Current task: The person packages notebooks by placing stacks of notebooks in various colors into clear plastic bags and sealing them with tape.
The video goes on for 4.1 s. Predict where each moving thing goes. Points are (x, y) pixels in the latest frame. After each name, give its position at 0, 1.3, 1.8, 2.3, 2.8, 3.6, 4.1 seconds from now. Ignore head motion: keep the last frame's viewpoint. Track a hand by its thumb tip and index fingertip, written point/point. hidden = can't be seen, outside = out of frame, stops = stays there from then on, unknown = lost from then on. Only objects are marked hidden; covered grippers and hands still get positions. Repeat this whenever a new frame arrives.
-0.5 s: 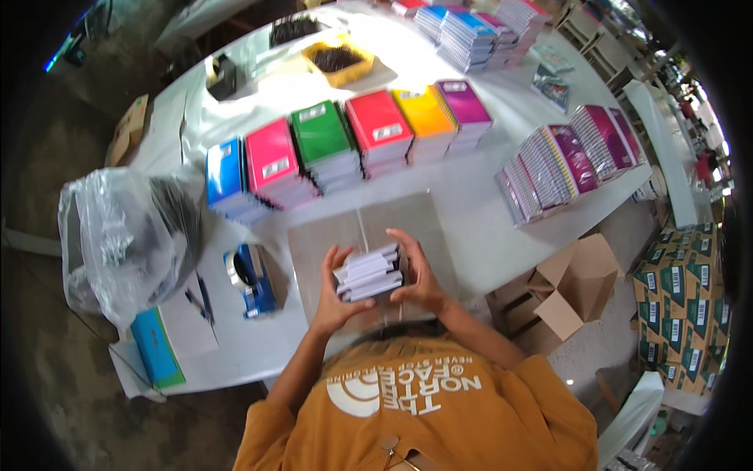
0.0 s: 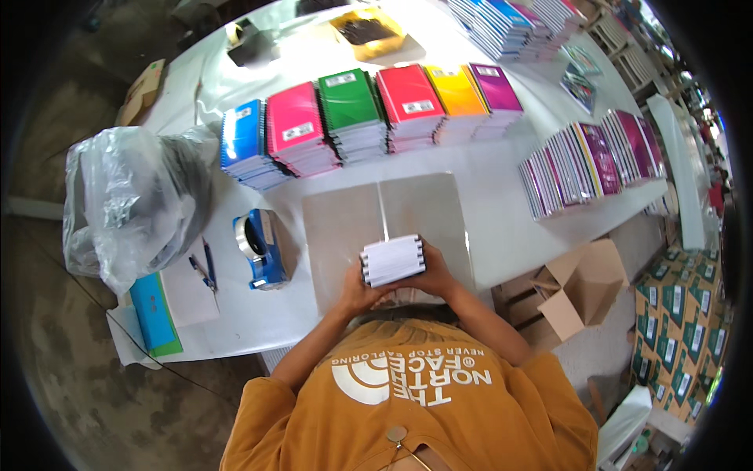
small stack of spiral notebooks with blue cover: (392, 260) (376, 251) (378, 246) (381, 232) stops
left hand: (396, 286)/(383, 256) (380, 267)/(372, 242) (386, 288)/(370, 250) (387, 260)/(378, 256) (371, 245)/(343, 231) (336, 233)/(318, 221) (343, 242)/(332, 222)
right hand: (393, 283)/(397, 245) (379, 279)/(397, 226) (393, 281)/(408, 238) (388, 252)/(399, 244) (396, 244)/(416, 239) (423, 234)/(437, 214) (428, 232)/(441, 214)

